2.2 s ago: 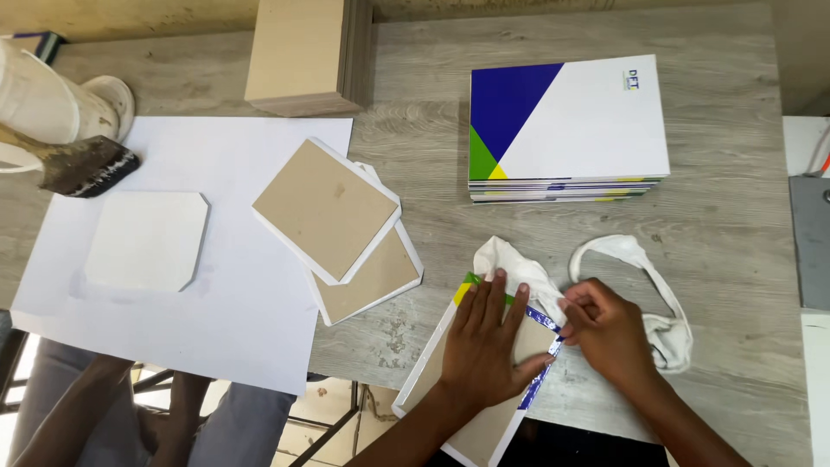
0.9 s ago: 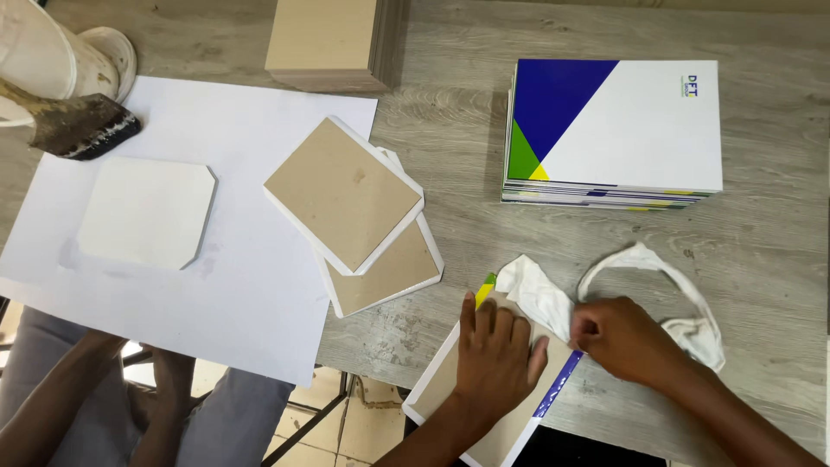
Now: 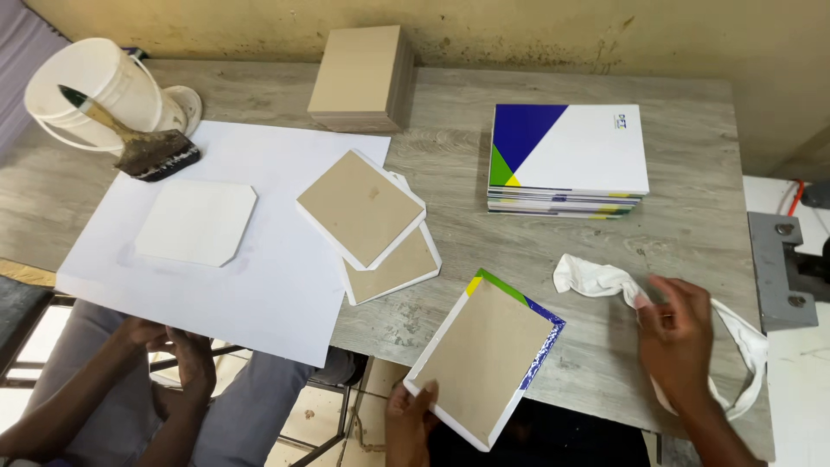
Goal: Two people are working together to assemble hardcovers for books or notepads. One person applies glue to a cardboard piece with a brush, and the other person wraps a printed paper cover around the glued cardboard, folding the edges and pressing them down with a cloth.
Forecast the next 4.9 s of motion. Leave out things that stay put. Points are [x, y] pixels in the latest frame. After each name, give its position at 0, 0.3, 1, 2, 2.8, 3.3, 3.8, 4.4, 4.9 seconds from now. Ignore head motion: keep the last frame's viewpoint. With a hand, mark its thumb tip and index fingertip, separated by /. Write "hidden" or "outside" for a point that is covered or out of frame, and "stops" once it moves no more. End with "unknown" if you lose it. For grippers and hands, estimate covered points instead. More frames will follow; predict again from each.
cardboard with blue, green and white wrapped edges: [485, 359] [493, 361] [526, 386] [487, 368] [550, 461] outside outside [547, 431] [518, 429]
white cloth rag: [648, 309] [663, 338] stops
left hand: [429, 384]/[418, 375] [444, 393]/[440, 381] [456, 410]/[447, 412] [419, 388]/[414, 369] [503, 417]/[493, 391] [504, 427]/[511, 433] [525, 409]/[509, 422] [442, 419]/[494, 415] [470, 396]/[477, 414]
right hand: [631, 307]/[636, 284] [512, 314]/[522, 265] [577, 303]/[569, 325] [583, 335]/[568, 376] [507, 403]/[518, 417] [522, 431]/[526, 442] [525, 424]/[544, 442] [569, 373]/[564, 389] [585, 391]/[573, 344]

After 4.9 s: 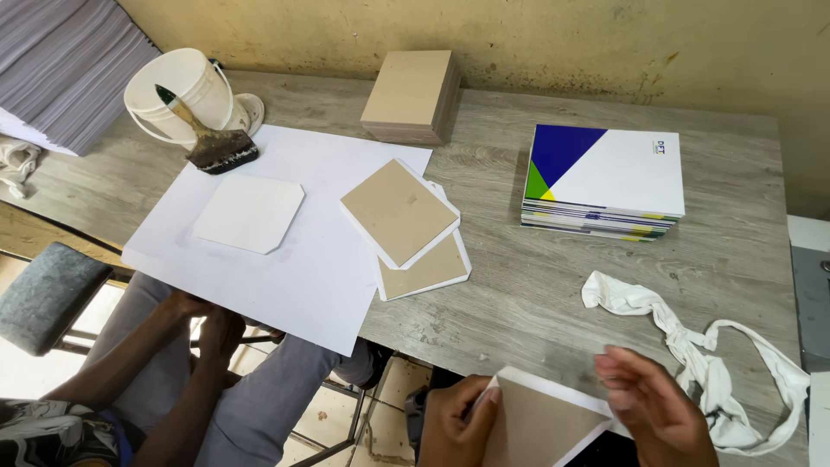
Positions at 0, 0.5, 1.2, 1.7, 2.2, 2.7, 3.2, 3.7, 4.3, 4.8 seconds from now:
cardboard with blue, green and white wrapped edges: [542, 423] [551, 458] [554, 458] [553, 458] [506, 435] [493, 441] [496, 435] [542, 376] [541, 375] [530, 373]
white cloth rag: [687, 350] [687, 350] [687, 350] [687, 350] [687, 350] [687, 350] [687, 350] [687, 350] [687, 350] [661, 327]
left hand: [498, 387]/[503, 406] [532, 406]/[543, 410] [536, 413]/[536, 425] [533, 408]/[529, 424] [477, 376]/[484, 392] [441, 381]/[450, 389] [454, 369]/[467, 378] [529, 312]/[527, 297] [578, 347]/[586, 314] [573, 360]/[579, 334]
right hand: [611, 398]/[602, 353] [547, 437]/[550, 417] [552, 412]/[554, 416] [547, 410]/[549, 409] [609, 382]/[583, 376] [567, 410]/[549, 398] [567, 399]/[549, 396] [604, 322]/[597, 314] [588, 365]/[591, 334] [656, 383]/[653, 367]

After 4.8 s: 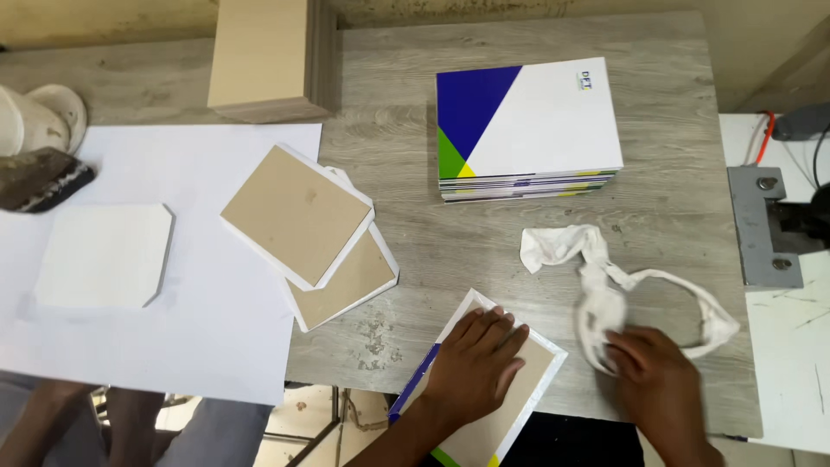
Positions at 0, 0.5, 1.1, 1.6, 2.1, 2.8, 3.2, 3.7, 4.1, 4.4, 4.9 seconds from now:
cardboard with blue, green and white wrapped edges: [477, 387] [467, 377] [469, 370] [473, 383] [454, 396] [481, 410] [483, 432] [477, 438] [519, 298] [547, 204] [514, 109]
white cloth rag: [607, 292] [507, 277] [549, 291] [619, 260] stops
left hand: [521, 359]/[524, 328] [475, 356]/[486, 348] [468, 343]/[481, 346] [401, 404]/[382, 393] [400, 409]/[390, 391] [396, 422]/[388, 398] [405, 435]/[395, 405] [394, 437]/[389, 404] [335, 393]/[355, 362] [264, 343]/[281, 333] [276, 317]/[282, 315]
right hand: [608, 350]/[603, 333] [544, 341]/[543, 348] [596, 364]/[600, 377] [528, 331]/[530, 306] [496, 370]/[506, 334] [552, 386]/[517, 394] [550, 404]/[537, 412] [537, 392]/[507, 406] unknown

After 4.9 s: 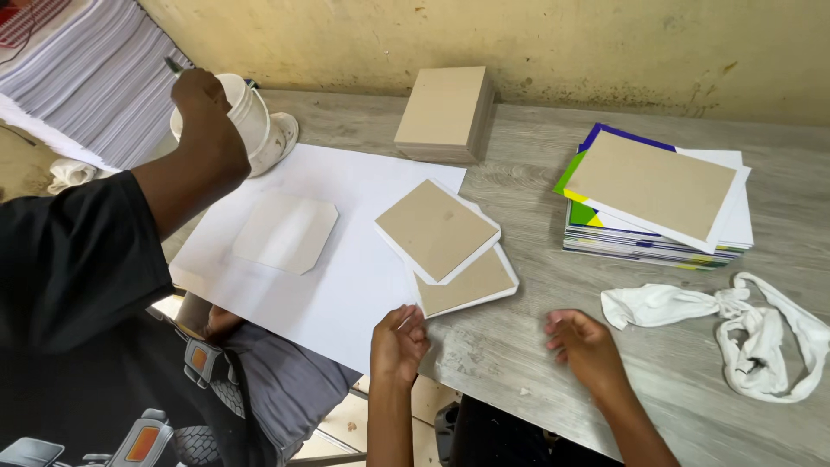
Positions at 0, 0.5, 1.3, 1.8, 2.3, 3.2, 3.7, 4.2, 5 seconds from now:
white cloth rag: [729, 322] [729, 322] [729, 322] [729, 322] [729, 322] [607, 313] [626, 328] [510, 281] [609, 316]
cardboard on white cover paper: [467, 279] [506, 248] [570, 444] [589, 409] [581, 396] [581, 399] [577, 401] [579, 397] [580, 416]
stained cardboard on white cover paper: [437, 231] [450, 216] stops
left hand: [408, 307]/[411, 308] [485, 265]/[471, 261] [514, 399]/[517, 397] [551, 346]/[528, 332] [562, 362]/[582, 326] [569, 370]/[588, 359] [578, 369]/[588, 331] [580, 365]/[565, 338] [576, 363]/[556, 358]
right hand: [561, 317]/[549, 320] [620, 346]/[609, 340] [589, 425]/[584, 380] [638, 399]/[650, 360] [624, 387]/[644, 354] [623, 377]/[621, 381] [664, 402]/[666, 407] [527, 302]/[530, 308] [614, 384]/[619, 392]

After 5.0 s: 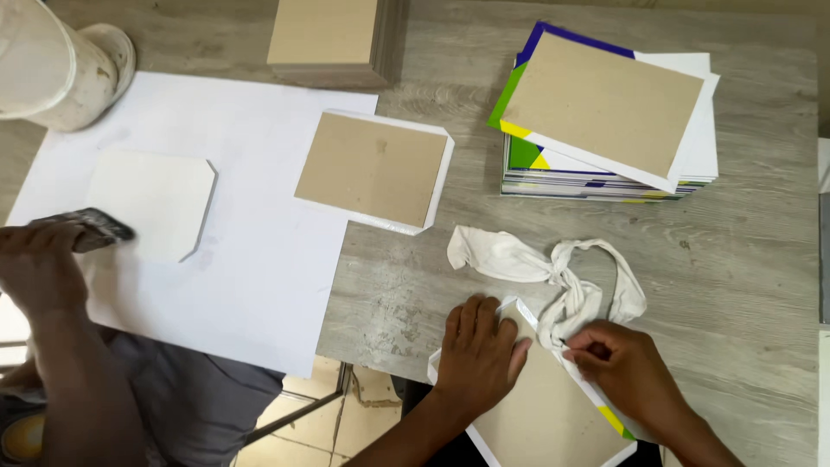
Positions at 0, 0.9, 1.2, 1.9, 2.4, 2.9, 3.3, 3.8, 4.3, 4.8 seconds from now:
white cloth rag: [560, 279] [527, 230] stops
cardboard on white cover paper: [534, 400] [539, 409] [528, 407] [518, 374] [515, 372] [514, 381] [513, 381] [523, 360] [526, 357] [526, 350]
left hand: [526, 341]/[504, 338] [519, 345]/[508, 344] [475, 396]/[442, 374] [457, 416]/[418, 391] [574, 349]/[589, 345] [587, 371]/[586, 354] [584, 368]/[584, 349] [589, 335]/[583, 315] [584, 312]/[576, 311] [584, 323]/[569, 297]
right hand: [566, 350]/[572, 359] [638, 437]/[630, 416] [628, 452]/[623, 428] [605, 407]/[610, 394] [608, 367]/[604, 359] [611, 375]/[613, 378] [613, 378]/[610, 378] [617, 324]/[621, 326] [602, 316]/[603, 313] [606, 299]/[606, 308]

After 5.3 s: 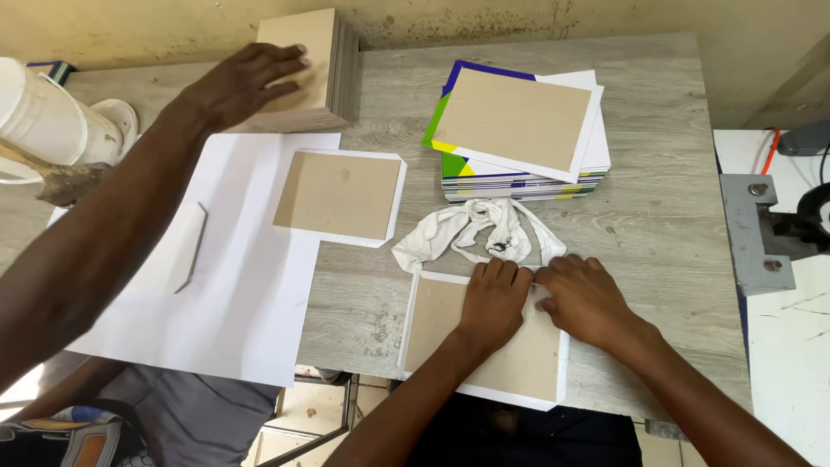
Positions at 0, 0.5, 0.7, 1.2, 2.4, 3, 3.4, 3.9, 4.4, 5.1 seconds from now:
white cloth rag: [482, 231] [482, 231] [482, 231] [482, 231] [477, 244] [458, 233] [443, 229] [432, 227] [454, 232] [454, 232]
cardboard on white cover paper: [485, 337] [485, 334] [483, 335] [476, 339] [484, 341] [485, 338] [486, 339] [485, 341] [482, 341] [477, 375]
left hand: [512, 287]/[522, 281] [500, 283]/[508, 278] [500, 282]/[506, 282] [517, 308]/[519, 283] [521, 325]/[525, 298] [517, 319]/[495, 293] [499, 319]/[489, 308] [491, 327]/[489, 309] [456, 399]/[450, 400] [429, 352]/[445, 335]
right hand: [545, 297]/[540, 288] [545, 294]/[538, 277] [539, 293]/[542, 284] [538, 315]/[536, 291] [575, 295]/[566, 304] [505, 269]/[499, 286] [482, 276]/[476, 279] [452, 274]/[450, 276] [540, 274]/[534, 271] [475, 341]/[463, 319]

